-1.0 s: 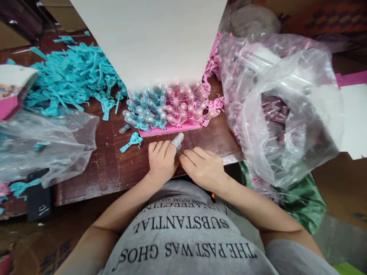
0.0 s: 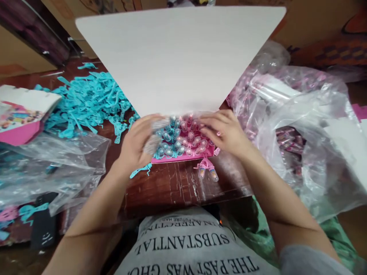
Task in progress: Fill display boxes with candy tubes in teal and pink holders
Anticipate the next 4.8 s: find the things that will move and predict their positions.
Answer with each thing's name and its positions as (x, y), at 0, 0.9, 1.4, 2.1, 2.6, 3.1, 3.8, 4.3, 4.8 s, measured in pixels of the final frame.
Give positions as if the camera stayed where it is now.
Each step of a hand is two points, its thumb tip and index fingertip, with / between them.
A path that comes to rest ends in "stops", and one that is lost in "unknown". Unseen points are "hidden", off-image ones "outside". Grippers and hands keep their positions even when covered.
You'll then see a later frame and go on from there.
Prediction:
pink holder with candy tubes: (207, 169) (214, 153) (211, 147) hidden hidden hidden hidden hidden hidden
left hand: (156, 140)/(165, 122) (194, 146)/(201, 151) (191, 152)/(191, 159) (186, 156)/(191, 161) (187, 153)/(194, 154) (116, 155)/(126, 126) (128, 150)/(143, 126) (128, 151)/(141, 125) (144, 148)/(137, 122)
right hand: (204, 131)/(199, 120) (218, 156)/(218, 151) (216, 144)/(216, 141) (206, 155)/(197, 147) (202, 155)/(194, 147) (247, 154)/(244, 125) (216, 132)/(229, 106) (221, 132)/(225, 108) (196, 143)/(192, 124)

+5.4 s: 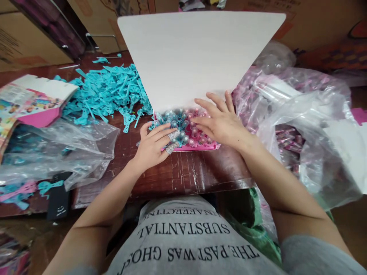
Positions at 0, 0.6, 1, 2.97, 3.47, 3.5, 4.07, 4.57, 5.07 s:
pink printed candy display box: (186, 124) (188, 123) (186, 123) (189, 123) (190, 124) (190, 124) (190, 124) (190, 137) (191, 125)
left hand: (175, 143)/(179, 138) (173, 147)/(176, 144) (171, 145)/(172, 149) (134, 125)/(148, 108) (129, 129)/(139, 106) (131, 129)/(137, 106) (72, 76)/(97, 42) (149, 146)/(146, 138) (151, 130)/(141, 133)
right hand: (196, 126)/(190, 122) (188, 131)/(186, 129) (184, 134)/(183, 135) unknown

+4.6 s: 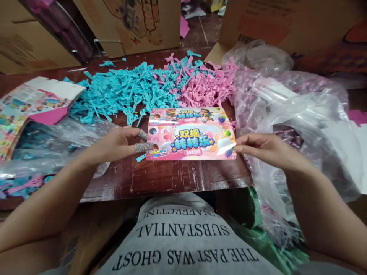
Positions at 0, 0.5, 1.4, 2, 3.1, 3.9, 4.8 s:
pink printed candy display box: (189, 134) (190, 124) (189, 125) (188, 126) (188, 124) (186, 124) (182, 124)
left hand: (150, 141)/(147, 134) (152, 127)/(143, 129) (155, 137)/(150, 140) (157, 142)/(155, 142) (172, 140)/(150, 117) (177, 149)/(156, 121) (179, 142)/(177, 123)
right hand: (236, 144)/(233, 141) (227, 129)/(228, 129) (223, 135)/(225, 137) (222, 138)/(225, 142) (209, 140)/(226, 117) (202, 143)/(227, 112) (188, 123)/(183, 104)

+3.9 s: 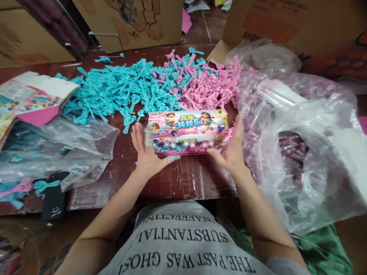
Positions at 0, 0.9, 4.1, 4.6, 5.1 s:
clear plastic wrapping bag: hidden hidden outside (215, 228) (190, 183)
left hand: (176, 156)/(155, 127) (179, 149)/(177, 130) (175, 201)/(172, 170) (155, 221)/(153, 213) (164, 165)/(164, 154)
right hand: (203, 151)/(231, 121) (189, 131)/(184, 109) (226, 221)/(219, 215) (301, 194)/(291, 188) (209, 167)/(207, 153)

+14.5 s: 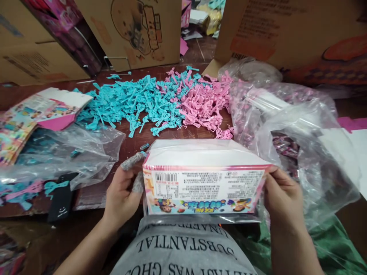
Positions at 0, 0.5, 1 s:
pink printed candy display box: (204, 182) (200, 163) (199, 168)
clear plastic wrapping bag: (204, 187) (206, 167) (204, 172)
left hand: (150, 173)/(142, 155) (142, 162)/(139, 151) (151, 181)/(146, 145)
right hand: (252, 166)/(252, 169) (268, 154)/(266, 153) (246, 139)/(249, 136)

